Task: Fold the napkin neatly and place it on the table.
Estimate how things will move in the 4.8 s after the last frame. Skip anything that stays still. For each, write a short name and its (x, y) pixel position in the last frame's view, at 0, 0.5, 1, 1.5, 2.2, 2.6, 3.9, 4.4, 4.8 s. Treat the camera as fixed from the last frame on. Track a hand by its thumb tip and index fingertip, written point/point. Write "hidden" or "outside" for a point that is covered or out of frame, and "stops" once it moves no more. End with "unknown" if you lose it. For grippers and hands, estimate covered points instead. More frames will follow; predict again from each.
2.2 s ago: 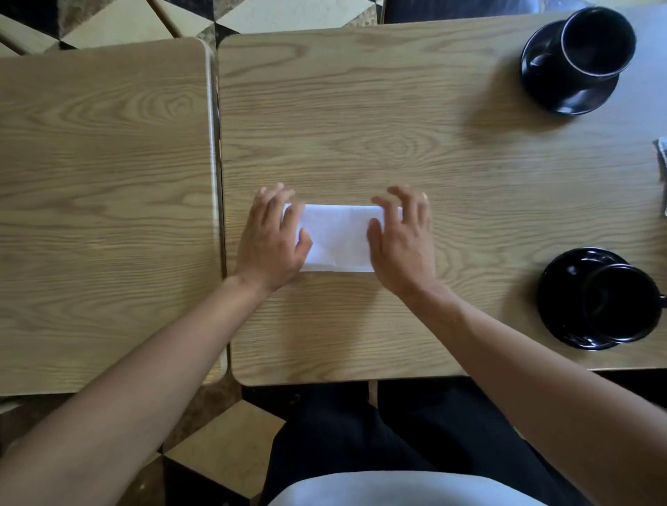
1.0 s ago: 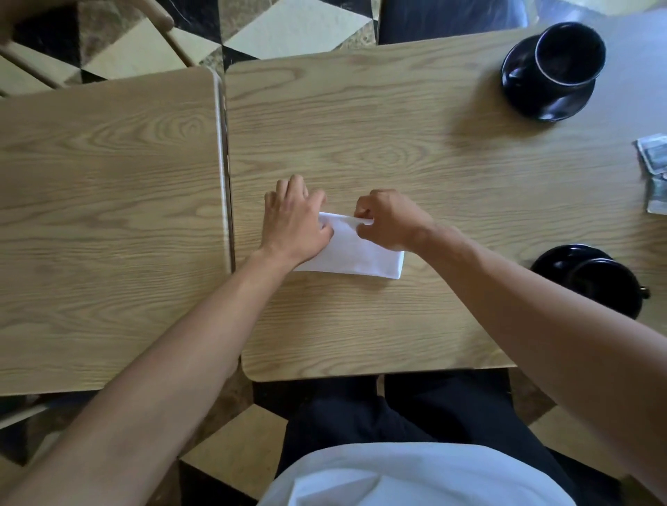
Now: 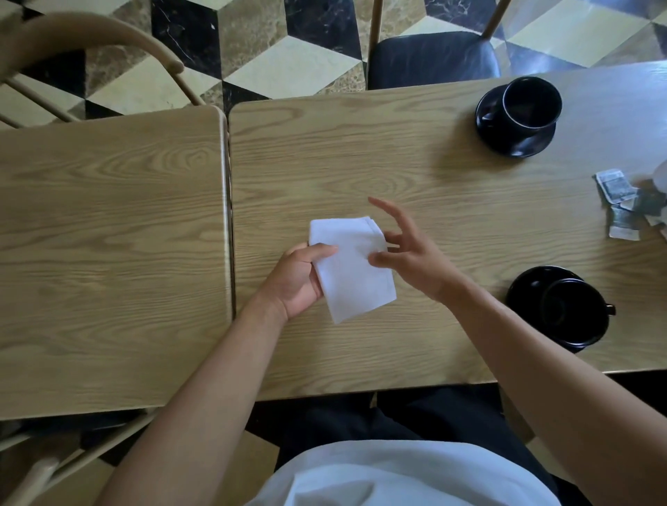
white cloth napkin: (352, 267) (347, 250) (347, 246) (353, 293) (352, 291) (353, 294) (420, 135) stops
left hand: (338, 251)/(349, 242) (324, 262)/(326, 227) (306, 260)/(313, 249) (330, 318)/(327, 304) (321, 272)/(311, 265) (330, 282)/(324, 295) (403, 118)/(388, 124) (416, 149)/(404, 121) (433, 190)/(416, 162)
right hand: (371, 262)/(367, 207) (369, 258)/(362, 229) (378, 252)/(373, 241) (385, 309)/(381, 281) (373, 266)/(380, 263) (368, 290)/(382, 288) (439, 122)/(454, 98) (425, 151)/(450, 126) (482, 198)/(504, 167)

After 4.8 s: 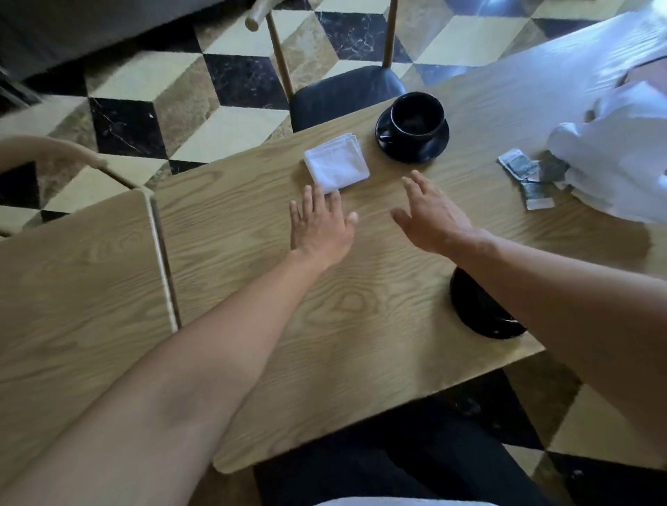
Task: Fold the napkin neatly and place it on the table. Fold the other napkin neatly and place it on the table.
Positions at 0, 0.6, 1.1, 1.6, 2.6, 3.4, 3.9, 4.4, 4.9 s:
white cloth napkin: (617, 154) (617, 154) (617, 154) (608, 153) outside outside outside outside (629, 159)
left hand: (350, 212)/(330, 190) (636, 213)/(592, 187) outside/(630, 179) outside outside outside outside outside (601, 195)/(609, 197)
right hand: (395, 207)/(409, 175) outside outside outside outside outside outside outside outside

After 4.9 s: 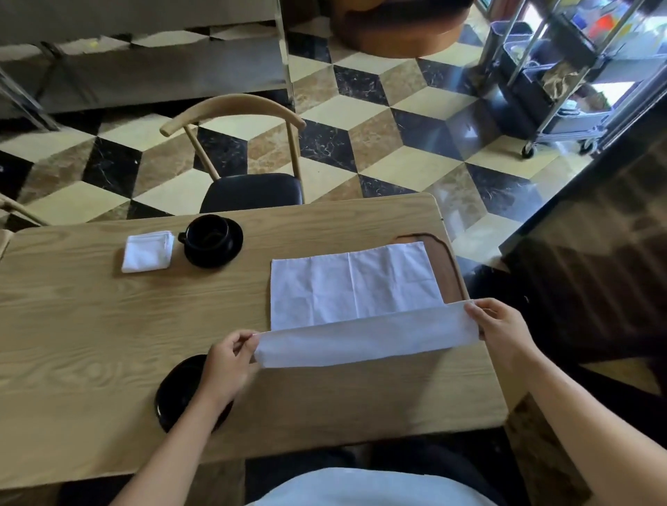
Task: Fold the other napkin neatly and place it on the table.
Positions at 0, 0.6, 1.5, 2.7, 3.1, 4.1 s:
white cloth napkin: (356, 308) (355, 284) (353, 281) (343, 276) (347, 318) (349, 316)
left hand: (257, 334)/(262, 337) (266, 264)/(269, 268) (272, 260)/(270, 256) (238, 267)/(240, 265) (249, 300)/(251, 297) (318, 374)/(297, 339)
right hand: (465, 303)/(462, 307) (430, 251)/(429, 253) (422, 244)/(424, 241) (442, 263)/(442, 266) (427, 271)/(428, 270) (377, 383)/(377, 349)

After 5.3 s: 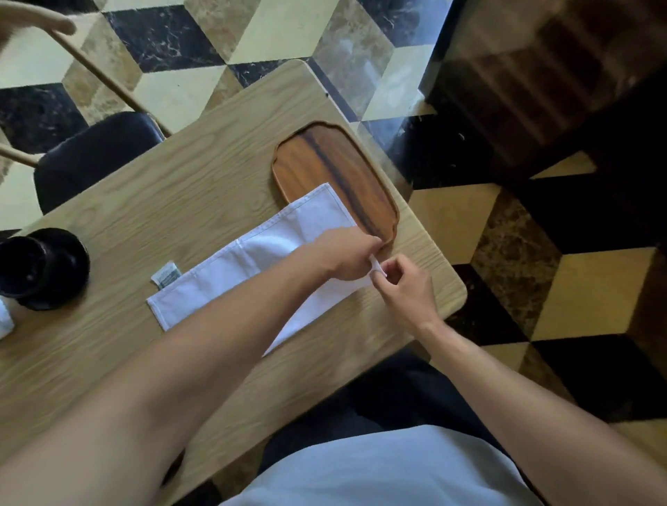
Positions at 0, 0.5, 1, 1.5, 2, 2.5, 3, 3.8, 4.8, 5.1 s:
white cloth napkin: (261, 263) (246, 296) (216, 308) (216, 315) (217, 315) (217, 313) (221, 315) (218, 317) (220, 325) (239, 326)
left hand: (364, 258)/(365, 257) (272, 200)/(277, 209) (169, 289)/(162, 274) (151, 311)/(151, 298) (155, 309)/(152, 288) (234, 321)/(210, 296) (226, 313)/(191, 293) (184, 355)/(162, 352) (194, 377)/(180, 371) (205, 363)/(189, 348)
right hand: (372, 268)/(381, 277) (316, 298)/(320, 295) (220, 372)/(219, 369) (216, 384)/(208, 380) (211, 395)/(209, 386) (239, 316)/(237, 279) (235, 296)/(232, 255) (255, 297)/(261, 282) (264, 332)/(254, 321) (293, 322)/(286, 299)

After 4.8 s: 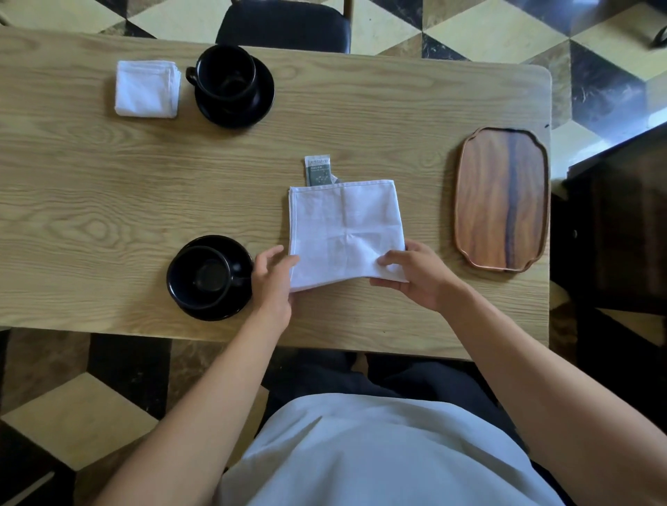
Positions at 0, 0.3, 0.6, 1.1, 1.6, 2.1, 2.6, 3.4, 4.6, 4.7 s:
white cloth napkin: (346, 234) (354, 246) (354, 246) (355, 241) (371, 238) (367, 275) (369, 274) (378, 276) (353, 255) (352, 255)
left hand: (299, 258)/(285, 246) (309, 254)/(307, 233) (307, 260)/(308, 243) (297, 253)/(306, 227) (310, 229)/(306, 229) (322, 272)/(314, 259) (367, 285)/(358, 253) (373, 258)/(370, 243) (321, 264)/(328, 226) (316, 262)/(326, 233)
right hand: (379, 265)/(372, 251) (397, 276)/(398, 253) (400, 252)/(394, 222) (407, 251)/(403, 221) (430, 218)/(431, 228) (422, 260)/(421, 255) (376, 277)/(383, 247) (409, 296)/(405, 283) (374, 283)/(377, 241) (373, 281)/(376, 242)

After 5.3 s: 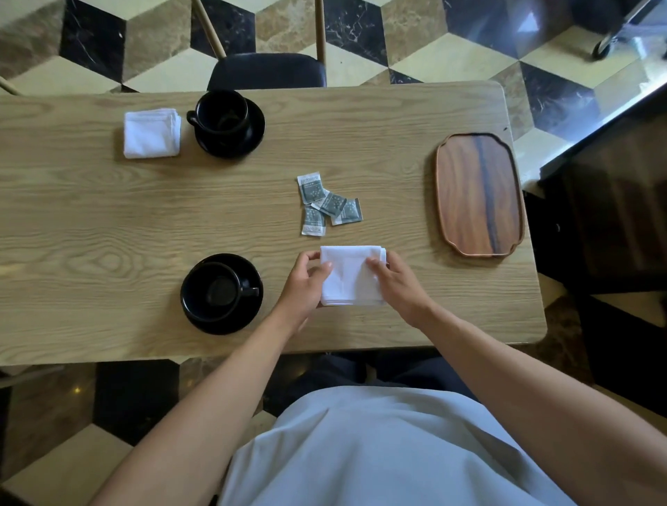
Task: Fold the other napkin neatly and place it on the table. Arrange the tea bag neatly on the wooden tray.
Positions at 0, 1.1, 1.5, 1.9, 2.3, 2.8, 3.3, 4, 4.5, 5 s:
white cloth napkin: (352, 274) (351, 293) (338, 294) (337, 296) (343, 298) stops
green and white tea bag: (314, 221) (314, 221) (314, 221) (314, 221) (314, 221) (317, 217) (321, 221) (353, 217) (487, 226) (647, 260)
green and white tea bag: (330, 203) (330, 203) (330, 203) (330, 203) (330, 203) (330, 203) (339, 196) (416, 209) (544, 234) outside
left hand: (332, 268)/(327, 262) (348, 304)/(335, 272) (332, 308)/(319, 275) (332, 313)/(315, 277) (323, 258)/(319, 243) (321, 222)/(307, 213) (320, 218)/(312, 214) (351, 218)/(350, 210) (482, 227)/(481, 220) (652, 266)/(647, 253)
right hand: (368, 262)/(366, 264) (359, 302)/(367, 267) (348, 304)/(356, 270) (351, 305)/(357, 267) (368, 266)/(363, 241) (338, 200)/(343, 187) (347, 201)/(353, 202) (419, 218)/(420, 222) (551, 233)/(545, 237) outside

